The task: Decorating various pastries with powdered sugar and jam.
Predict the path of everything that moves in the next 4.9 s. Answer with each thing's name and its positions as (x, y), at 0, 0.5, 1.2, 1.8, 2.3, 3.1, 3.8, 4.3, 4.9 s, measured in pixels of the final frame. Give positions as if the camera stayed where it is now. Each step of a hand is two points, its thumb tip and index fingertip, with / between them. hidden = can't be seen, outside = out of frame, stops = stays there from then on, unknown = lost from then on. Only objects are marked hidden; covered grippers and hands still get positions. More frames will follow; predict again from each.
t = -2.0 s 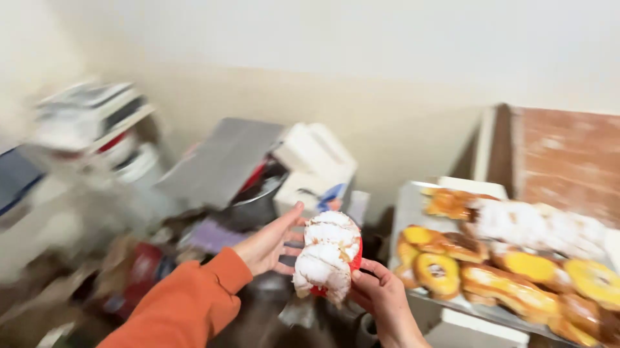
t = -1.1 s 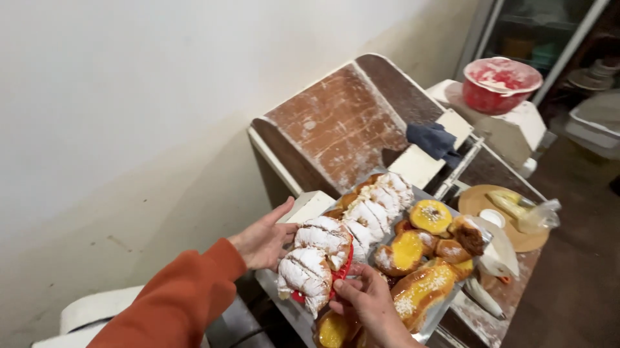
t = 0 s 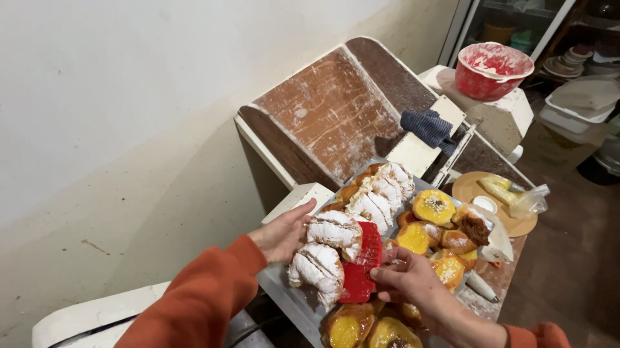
red plastic dough scraper: (362, 263) (372, 266) (395, 270) (398, 272) (400, 211) (355, 228) (445, 210) (495, 230) (553, 306)
powdered sugar croissant pair: (325, 255) (324, 260) (323, 269) (324, 269) (322, 271) (320, 276) (312, 272) (323, 277) (365, 287)
left hand: (313, 200)/(332, 220) (326, 209)/(333, 218) (335, 241)/(326, 233) (330, 240)/(313, 234) (321, 242)/(318, 228) (327, 243)/(323, 238) (299, 294)/(289, 259) (298, 290)/(285, 260) (323, 250)/(315, 246)
right hand: (374, 271)/(378, 264) (385, 271)/(391, 267) (412, 277)/(418, 271) (419, 278)/(421, 273) (416, 231)/(419, 217) (376, 247)/(372, 230) (462, 240)/(469, 220) (514, 263)/(520, 244) (568, 338)/(574, 328)

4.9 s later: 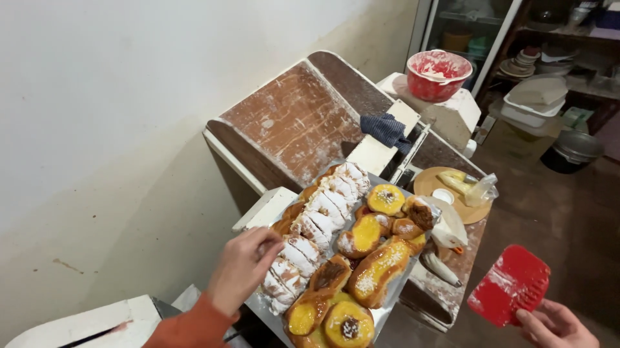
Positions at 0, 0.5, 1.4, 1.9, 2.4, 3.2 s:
red plastic dough scraper: (510, 285) (537, 326) outside outside outside hidden
left hand: (281, 246)/(275, 242) (322, 271)/(314, 269) outside unknown
right hand: (523, 313)/(529, 304) (550, 345)/(550, 332) outside outside outside unknown

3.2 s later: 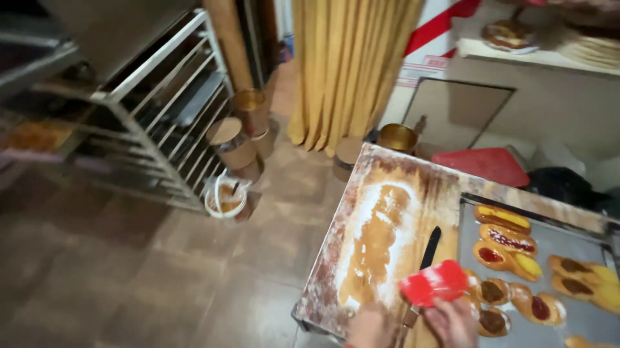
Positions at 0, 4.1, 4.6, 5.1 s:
red plastic dough scraper: (434, 283) (358, 210) (369, 216) (343, 206)
long knife with wooden handle: (424, 268) hidden hidden (282, 248)
right hand: (437, 302)/(438, 293) (369, 212)/(361, 199) (367, 220)/(364, 208) (356, 204)/(346, 192)

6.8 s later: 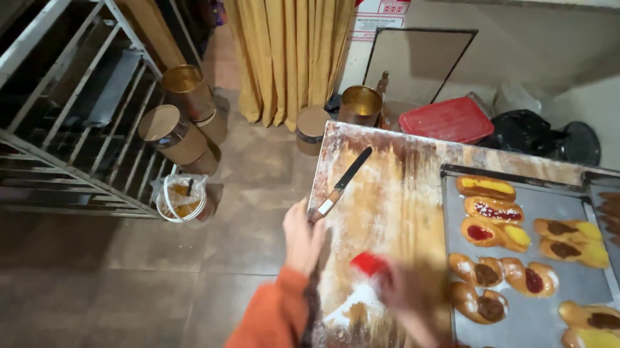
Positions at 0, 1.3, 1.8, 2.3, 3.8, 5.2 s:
red plastic dough scraper: (369, 264) (384, 283) (356, 287) (326, 296) outside hidden
left hand: (321, 222)/(303, 199) (327, 309)/(317, 283) (318, 307)/(315, 282) (297, 310)/(301, 280) unknown
right hand: (378, 272)/(375, 261) (390, 294)/(398, 281) (360, 297)/(368, 281) (335, 300)/(342, 286) outside unknown

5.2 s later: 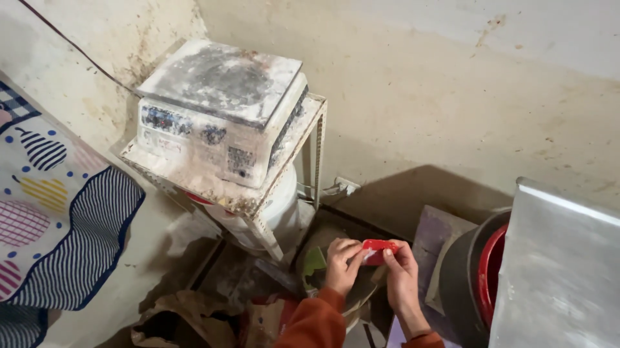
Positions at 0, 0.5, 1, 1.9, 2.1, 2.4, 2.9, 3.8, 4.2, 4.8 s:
red plastic dough scraper: (378, 252) (380, 251) (386, 251) outside outside hidden hidden hidden hidden outside
left hand: (366, 251)/(363, 246) (363, 259)/(362, 256) (354, 277)/(351, 272) (414, 263)/(420, 240) outside unknown
right hand: (387, 250)/(387, 245) (389, 250)/(389, 244) (394, 255)/(393, 248) outside outside unknown

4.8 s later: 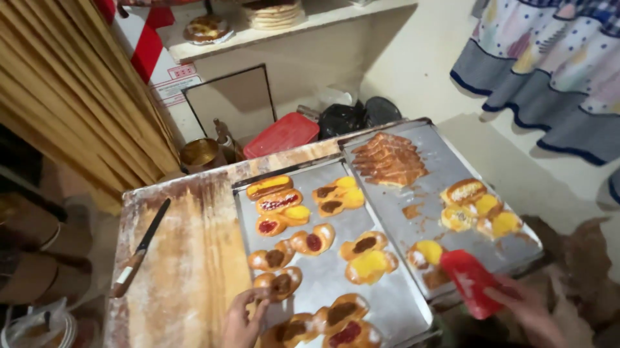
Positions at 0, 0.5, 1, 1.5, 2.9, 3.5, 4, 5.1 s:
red plastic dough scraper: (471, 282) (385, 220) (374, 224) (365, 221) (395, 215) (377, 229) (374, 234) (369, 210)
oval caramel-filled pastry: (364, 245) (364, 245) (364, 245) (364, 245) (364, 245) (364, 245) (366, 249) (353, 218)
left hand: (266, 301)/(261, 291) (312, 237)/(300, 228) (355, 243)/(350, 235) (347, 241)/(341, 231) (345, 234)/(341, 227) (344, 292)/(337, 279) (353, 273)/(346, 264) (349, 244)/(338, 224)
right hand: (490, 292)/(488, 280) (398, 215)/(397, 212) (384, 220)/(385, 218) (370, 213)/(372, 210) (403, 207)/(399, 201) (375, 223)/(366, 222) (371, 232)/(363, 233) (366, 203)/(359, 202)

